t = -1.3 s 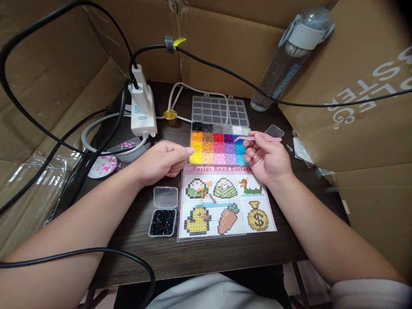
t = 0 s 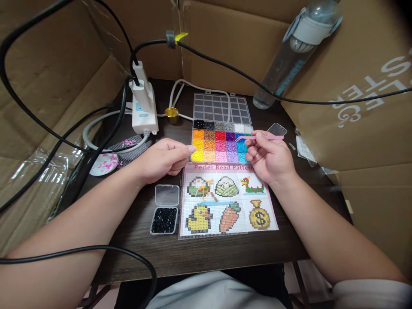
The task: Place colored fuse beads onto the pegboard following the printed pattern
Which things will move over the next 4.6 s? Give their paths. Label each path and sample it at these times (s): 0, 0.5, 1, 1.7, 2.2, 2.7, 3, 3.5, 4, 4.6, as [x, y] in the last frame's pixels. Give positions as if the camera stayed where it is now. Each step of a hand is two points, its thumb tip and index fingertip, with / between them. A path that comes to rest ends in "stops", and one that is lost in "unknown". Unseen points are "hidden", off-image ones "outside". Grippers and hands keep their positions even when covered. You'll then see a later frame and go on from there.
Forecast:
pink tweezers: [259, 137] [259, 138] [258, 137] [258, 137] [258, 138] [258, 138] [257, 139] [254, 139] [238, 161] [253, 146]
left hand: [198, 150]/[172, 163] [198, 150]/[172, 162] [197, 150]/[172, 163] [197, 150]/[172, 163] [199, 150]/[172, 163] [198, 151]/[173, 163] [197, 156]/[172, 161] [195, 157]/[167, 153] [193, 162]/[168, 154] [193, 163]/[168, 154]
right hand: [255, 132]/[254, 135] [254, 132]/[254, 134] [254, 131]/[253, 134] [253, 131]/[251, 135] [252, 131]/[251, 135] [253, 130]/[252, 135] [252, 133]/[250, 135] [252, 135]/[248, 136] [233, 162]/[231, 159] [249, 145]/[247, 145]

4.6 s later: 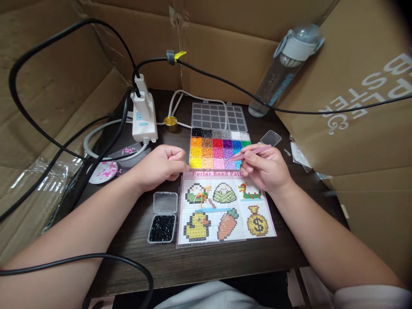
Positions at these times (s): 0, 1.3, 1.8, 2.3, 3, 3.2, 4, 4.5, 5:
pink tweezers: [248, 154] [253, 144] [253, 143] [258, 144] [271, 132] [268, 135] [267, 139] [266, 138] [264, 139]
right hand: [244, 153]/[243, 152] [251, 141]/[248, 139] [249, 144]/[249, 137] [254, 141]/[251, 136] [269, 140]/[261, 119] [276, 132]/[258, 123] [272, 136]/[258, 133] [272, 135]/[256, 133] [269, 136]/[255, 132]

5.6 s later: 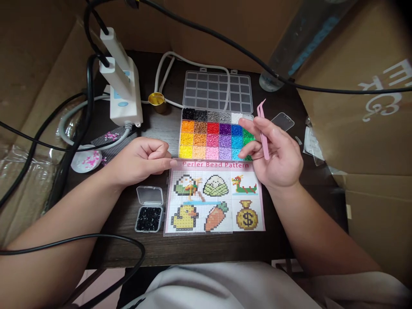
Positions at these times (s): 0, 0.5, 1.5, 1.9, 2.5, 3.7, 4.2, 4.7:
pink tweezers: [263, 130] [265, 128] [254, 139] [254, 137] [280, 127] [215, 181] stops
right hand: [273, 128]/[255, 121] [268, 145]/[265, 114] [251, 134]/[242, 122] [236, 136]/[236, 128] [266, 121]/[263, 120] [203, 185]/[199, 185] stops

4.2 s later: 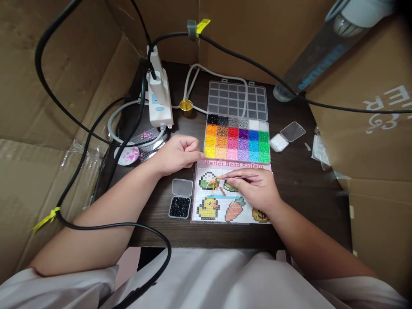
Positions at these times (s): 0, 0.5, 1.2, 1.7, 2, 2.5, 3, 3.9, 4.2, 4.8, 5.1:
pink tweezers: [238, 177] [238, 177] [238, 177] [238, 177] [238, 177] [269, 160] [322, 139] [297, 145] [300, 144] [294, 208] [278, 205]
right hand: [226, 180]/[224, 179] [228, 179]/[224, 178] [227, 179]/[224, 178] [228, 179]/[224, 178] [227, 179]/[223, 178] [257, 162]/[257, 158] [324, 128]/[321, 140] [297, 143]/[300, 143] [299, 145]/[303, 142] [279, 198]/[281, 201] [267, 193]/[265, 196]

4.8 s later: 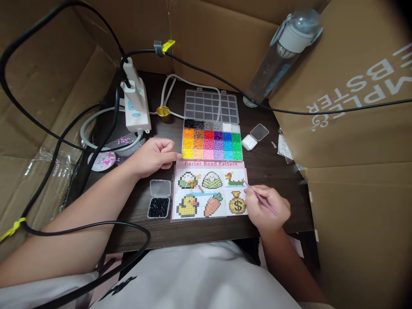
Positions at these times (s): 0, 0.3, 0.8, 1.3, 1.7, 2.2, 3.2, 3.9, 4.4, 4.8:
pink tweezers: [260, 197] [248, 197] [244, 189] [252, 185] stops
right hand: [249, 191]/[250, 193] [240, 188]/[237, 190] [237, 186]/[236, 188] [241, 181]/[243, 185] stops

